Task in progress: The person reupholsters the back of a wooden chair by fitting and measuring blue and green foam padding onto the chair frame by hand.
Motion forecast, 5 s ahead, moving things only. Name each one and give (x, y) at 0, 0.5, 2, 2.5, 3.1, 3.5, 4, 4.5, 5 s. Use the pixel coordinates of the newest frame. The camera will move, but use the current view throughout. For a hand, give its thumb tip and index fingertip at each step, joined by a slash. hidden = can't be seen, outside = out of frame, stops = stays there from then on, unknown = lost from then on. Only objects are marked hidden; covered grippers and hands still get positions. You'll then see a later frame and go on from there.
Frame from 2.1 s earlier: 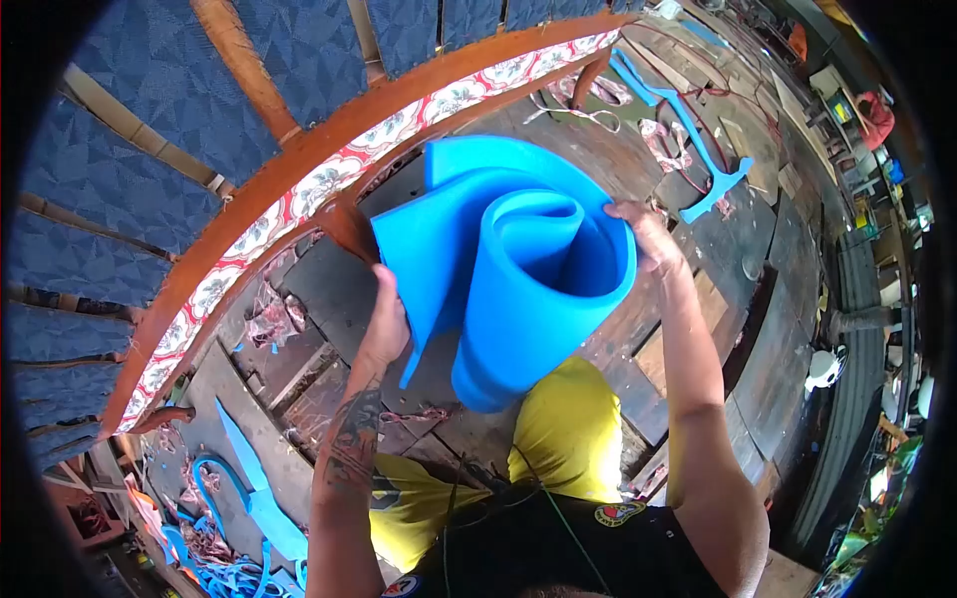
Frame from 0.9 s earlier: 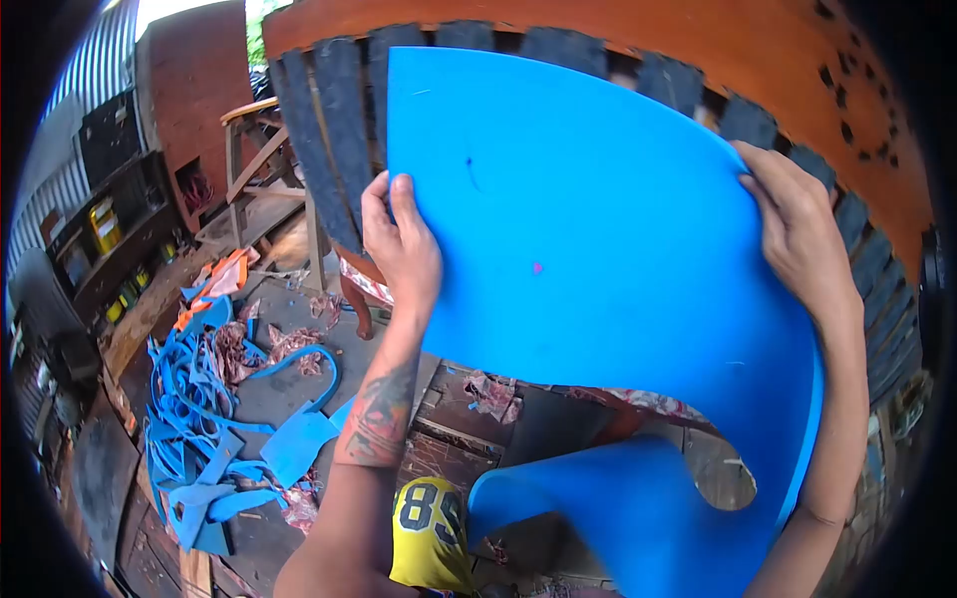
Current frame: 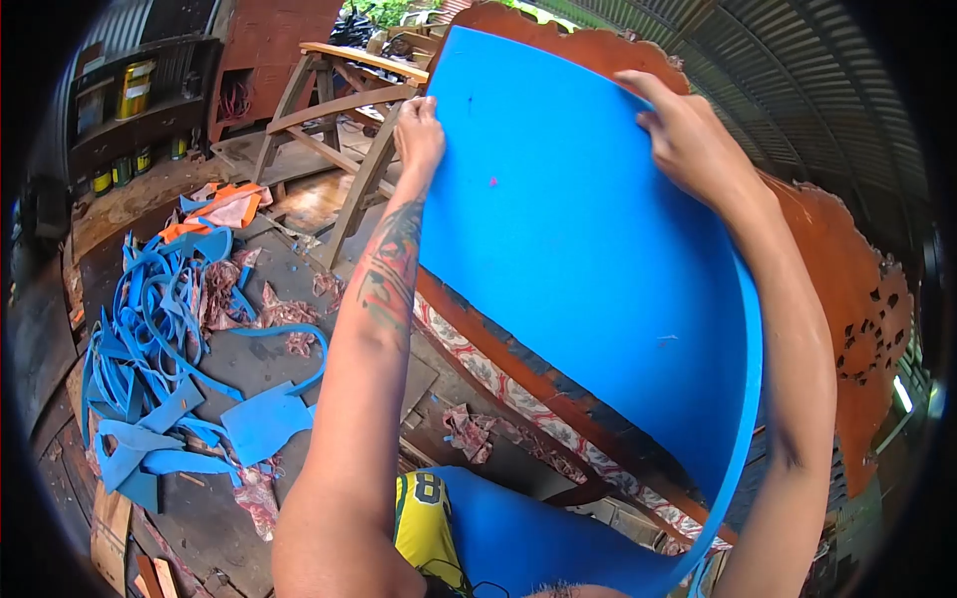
large blue foam sheet: (636, 292) (635, 295) (690, 400) (642, 405) (644, 328) (643, 322) (628, 300) (668, 314) (662, 441)
left hand: (428, 96)/(427, 103) (414, 96)/(409, 101) (406, 88)/(397, 84) (405, 94)/(405, 90) (429, 96)/(422, 105) (439, 106)/(429, 98) (424, 93)/(423, 88) (413, 99)/(411, 87) (407, 96)/(405, 90)
right hand: (657, 118)/(633, 87) (621, 103)/(591, 72) (816, 393)/(822, 388) (816, 394)/(822, 393) (826, 396)/(838, 388) (826, 398)/(844, 384) (826, 411)/(826, 422) (819, 384)/(818, 391) (796, 501)/(796, 499)

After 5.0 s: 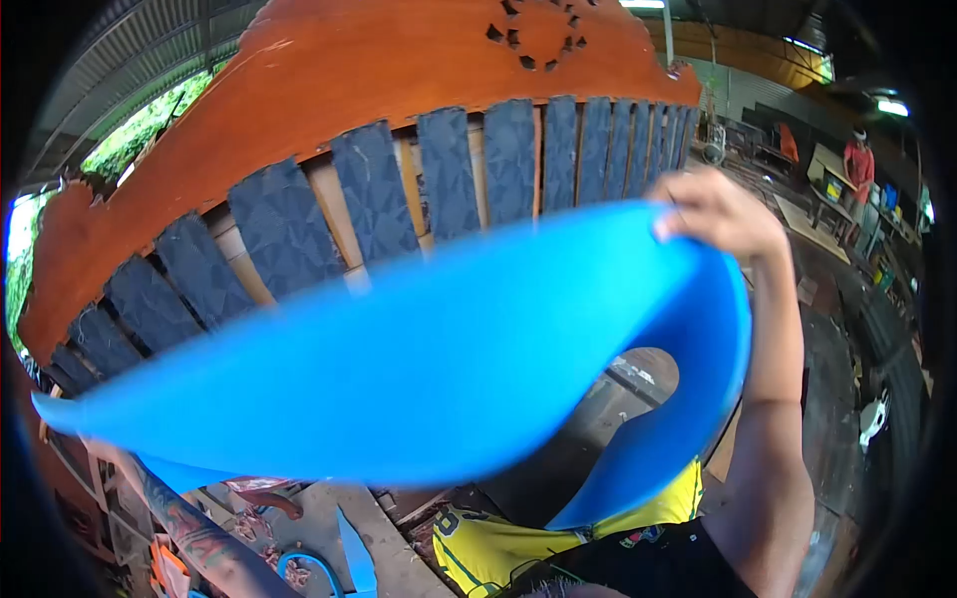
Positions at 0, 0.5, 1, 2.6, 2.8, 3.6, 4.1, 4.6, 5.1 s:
large blue foam sheet: (464, 351) (422, 262) (422, 259) hidden (643, 208) (642, 181) (654, 166) (646, 166) (615, 199)
right hand: (655, 235)/(653, 224) (541, 112)/(542, 106) (527, 108)/(544, 104) unknown

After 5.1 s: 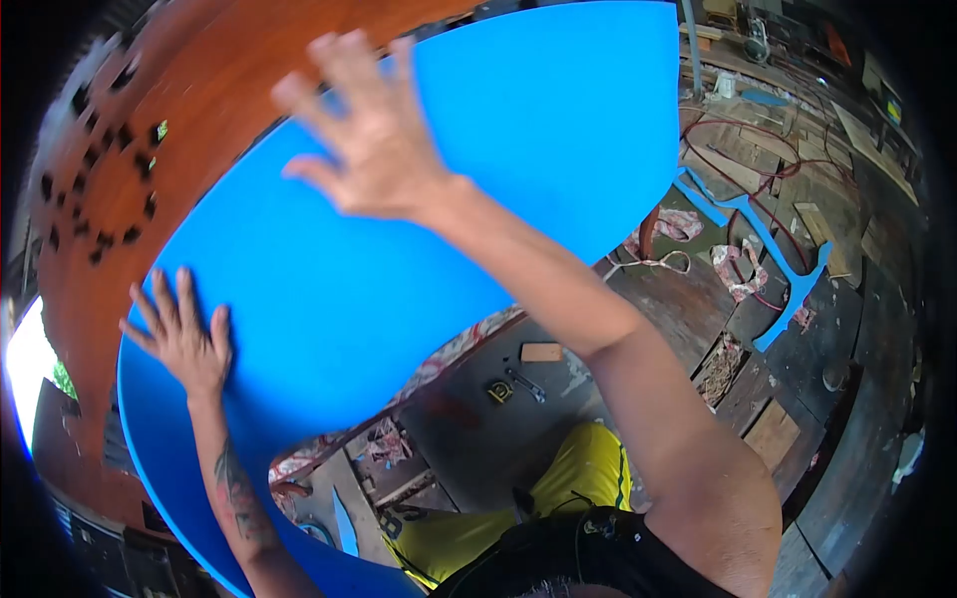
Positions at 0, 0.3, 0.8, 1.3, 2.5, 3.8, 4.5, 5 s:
large blue foam sheet: (336, 292) (282, 370) (219, 387) (258, 376) (243, 410) (266, 418) (294, 418) (328, 385)
left hand: (220, 302)/(179, 264) (216, 318)/(182, 277) (157, 438)/(127, 442) unknown
right hand: (302, 156)/(306, 71) (196, 244)/(165, 175) (205, 243)/(167, 177) (204, 250)/(168, 191) (237, 198)/(235, 127) (230, 208)/(231, 130) (227, 214)/(226, 137) (222, 218)/(221, 139)

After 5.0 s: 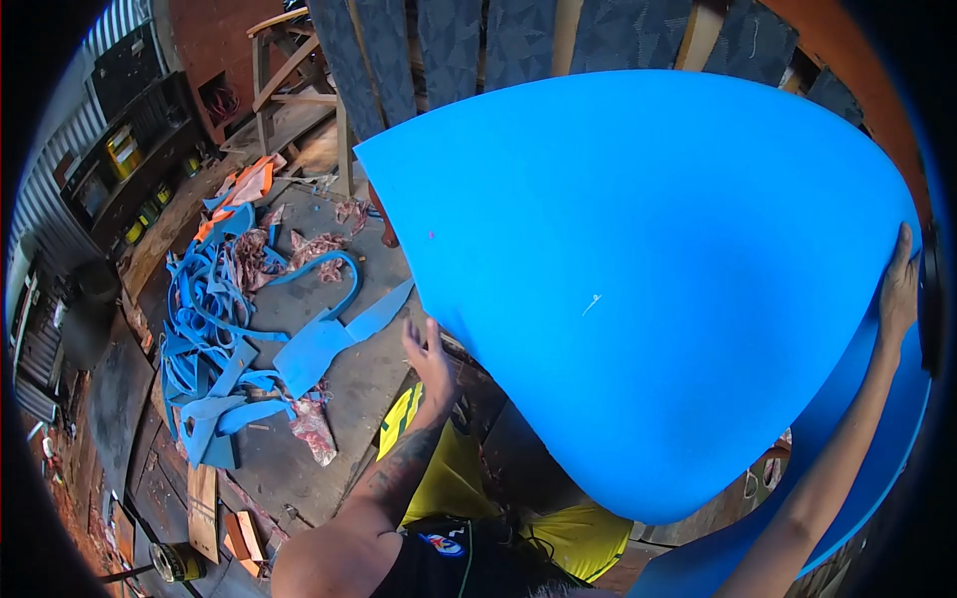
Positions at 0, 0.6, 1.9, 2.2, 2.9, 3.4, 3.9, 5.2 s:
large blue foam sheet: (688, 292) (691, 312) (654, 264) (652, 263) (648, 287) (669, 303) (676, 306) (267, 340)
left hand: (430, 317)/(427, 313) outside (475, 322)/(483, 324) (467, 319)/(477, 323) (463, 325)/(460, 316) (463, 327)/(463, 321) (460, 342)/(459, 339) (209, 439)/(225, 415)

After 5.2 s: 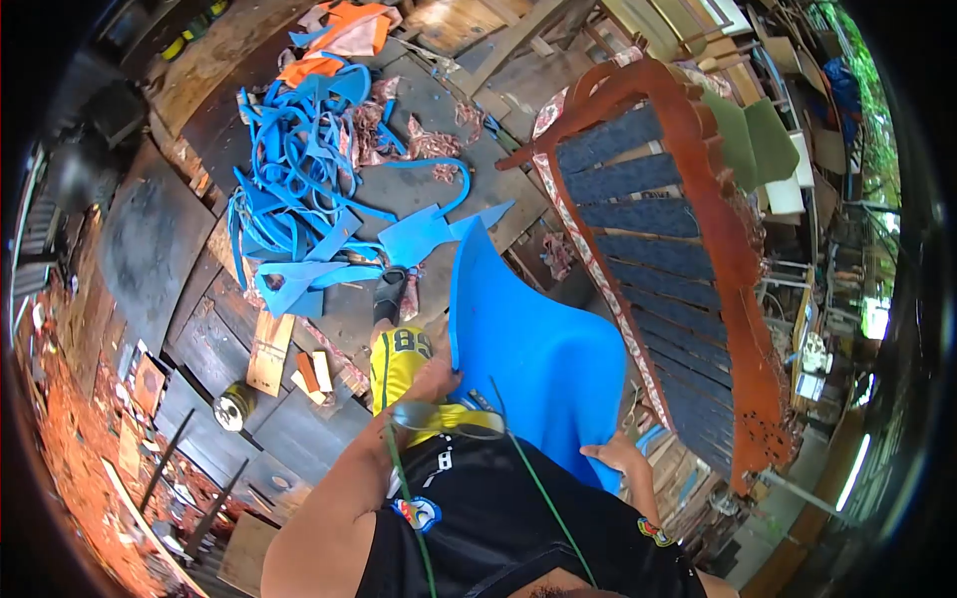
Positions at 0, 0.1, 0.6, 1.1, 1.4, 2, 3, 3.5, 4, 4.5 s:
large blue foam sheet: (546, 359) (539, 354) (525, 287) (507, 262) (496, 261) (456, 241) (420, 241) (431, 239) (433, 240) (473, 155)
left hand: (462, 371)/(455, 349) (455, 369)/(448, 353) (412, 291)/(404, 290) (384, 283)/(371, 289) (380, 292)/(372, 301) (376, 298)/(373, 308) (370, 292)/(360, 304) (367, 287)/(358, 297) (359, 282)/(354, 296) (421, 214)/(414, 219)
right hand: (580, 454)/(597, 437) (568, 455)/(591, 440) (579, 421)/(593, 405) (556, 422)/(573, 416) (563, 410)/(577, 407) (565, 418)/(582, 417) (541, 405)/(561, 413) (532, 413)/(544, 416) (556, 410)/(567, 413) (606, 350)/(620, 326)

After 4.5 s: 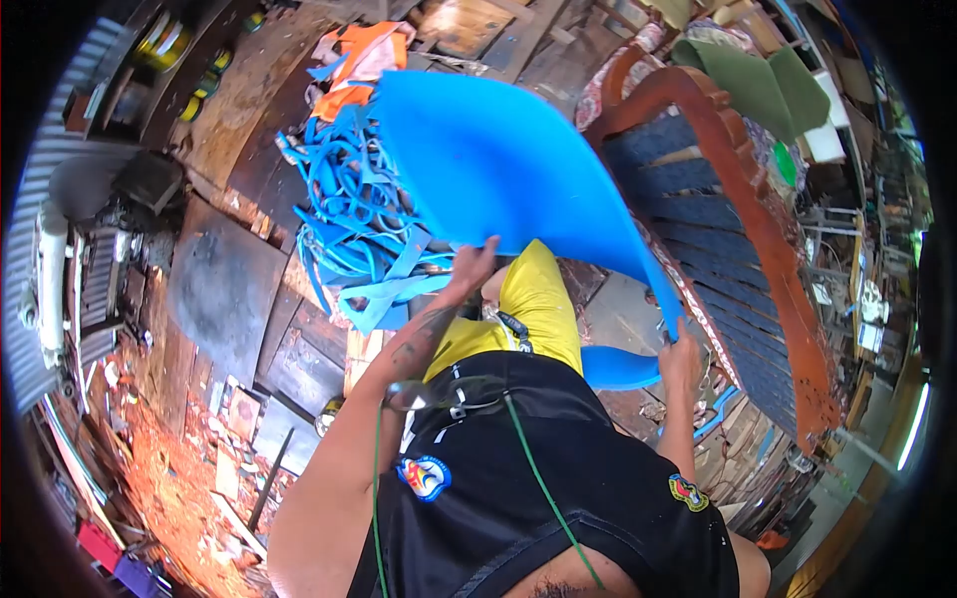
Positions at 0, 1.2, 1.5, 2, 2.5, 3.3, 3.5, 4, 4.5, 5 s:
large blue foam sheet: (531, 179) (530, 131) (526, 133) (491, 123) (499, 110) (497, 120) (505, 122) (595, 81) stops
left hand: (494, 239)/(488, 243) (477, 126)/(470, 134) (464, 110)/(459, 117) (419, 104)/(415, 106) (433, 97)/(434, 99) (432, 75)/(428, 84) (431, 60)/(424, 77) (425, 12)/(386, 30) outside/(426, 10) (429, 3)/(423, 15)
right hand: (670, 339)/(680, 316) (598, 200)/(600, 183) (553, 215)/(564, 202) (492, 226)/(512, 220) (471, 250)/(487, 238) (513, 231)/(530, 224) (530, 207)/(553, 209) (514, 90)/(477, 124) (485, 80)/(463, 97) (484, 92)/(462, 105)

